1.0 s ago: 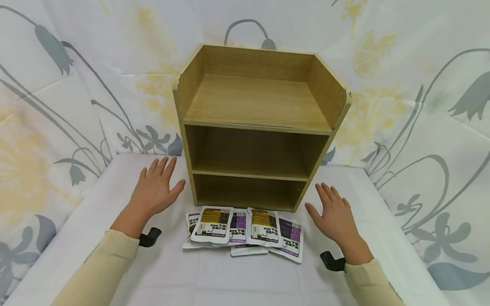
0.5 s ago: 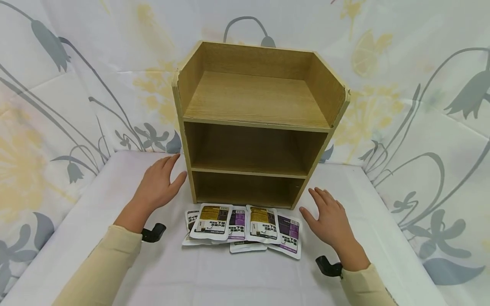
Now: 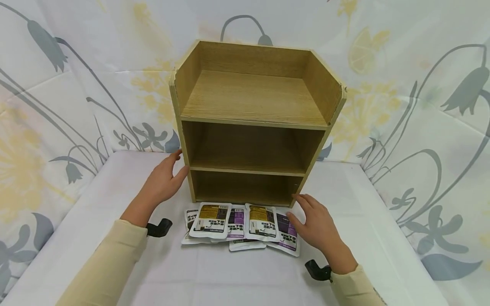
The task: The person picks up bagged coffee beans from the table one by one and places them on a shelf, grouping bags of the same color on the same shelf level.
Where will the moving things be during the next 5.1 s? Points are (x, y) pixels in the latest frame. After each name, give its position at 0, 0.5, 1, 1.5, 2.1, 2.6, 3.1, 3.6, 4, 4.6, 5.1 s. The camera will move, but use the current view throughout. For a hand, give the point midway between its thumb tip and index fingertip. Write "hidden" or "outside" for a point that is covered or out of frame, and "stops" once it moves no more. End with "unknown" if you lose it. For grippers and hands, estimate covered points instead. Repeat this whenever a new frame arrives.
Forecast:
yellow and white coffee bean bag: (262, 222) (262, 222) (262, 222) (262, 223) (261, 222) (264, 218) (262, 211) (264, 207) (266, 200) (270, 188) (276, 176)
right hand: (292, 205) (277, 210) (263, 219) (255, 224) (254, 227) (259, 220) (263, 211) (268, 207) (271, 202) (280, 190) (288, 181)

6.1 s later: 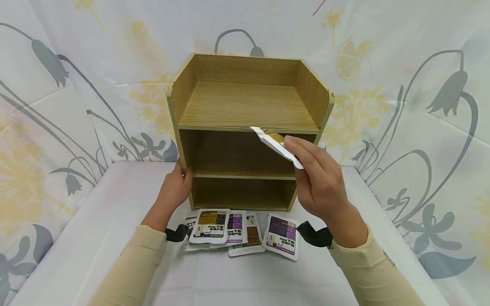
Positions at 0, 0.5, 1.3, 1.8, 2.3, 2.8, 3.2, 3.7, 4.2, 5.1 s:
yellow and white coffee bean bag: (279, 145) (282, 130) (282, 122) (281, 117) (280, 113) stops
right hand: (291, 152) (295, 137) (286, 124) (281, 122) (275, 117) (272, 114) (272, 113) (267, 126) (261, 142) (237, 177)

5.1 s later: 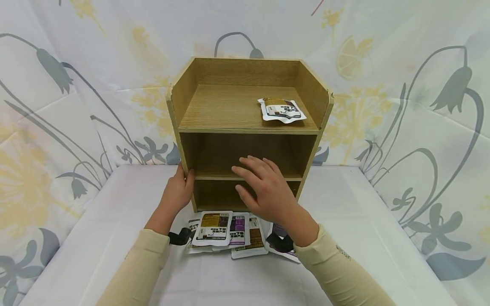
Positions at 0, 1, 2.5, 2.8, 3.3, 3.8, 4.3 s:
yellow and white coffee bean bag: (213, 228) (213, 228) (213, 228) (213, 228) (216, 231) (220, 224) (223, 215)
right hand: (237, 178) (221, 204) (206, 233) (206, 237) (209, 236) (216, 227) (220, 215)

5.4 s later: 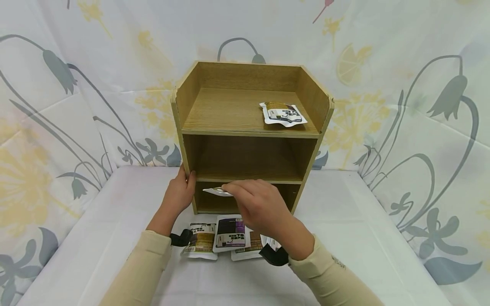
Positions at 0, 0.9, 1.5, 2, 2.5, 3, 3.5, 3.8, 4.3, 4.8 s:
yellow and white coffee bean bag: (226, 191) (225, 173) (225, 154) (227, 139) (229, 133) (230, 132) (229, 125) (227, 122) (224, 117) (222, 114)
right hand: (233, 191) (237, 174) (245, 159) (243, 144) (238, 138) (231, 136) (225, 132) (221, 128) (217, 123) (215, 120)

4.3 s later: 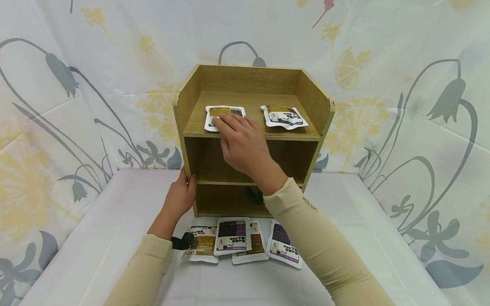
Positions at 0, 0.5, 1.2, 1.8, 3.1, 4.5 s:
right hand: (218, 126) (217, 122) (221, 132) (226, 162) (223, 214) (224, 243)

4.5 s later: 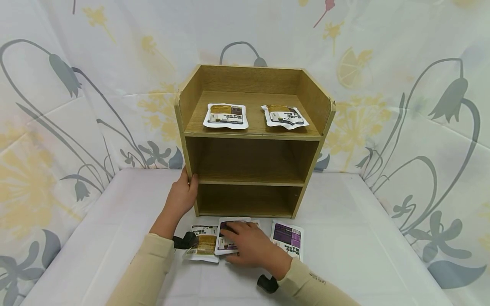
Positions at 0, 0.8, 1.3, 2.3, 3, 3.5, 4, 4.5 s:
purple and white coffee bean bag: (234, 235) (238, 234) (238, 228) (235, 219) (233, 207) (232, 195) (232, 185) (232, 183)
right hand: (225, 243) (232, 236) (234, 229) (236, 218) (239, 206) (240, 194) (236, 187) (232, 185)

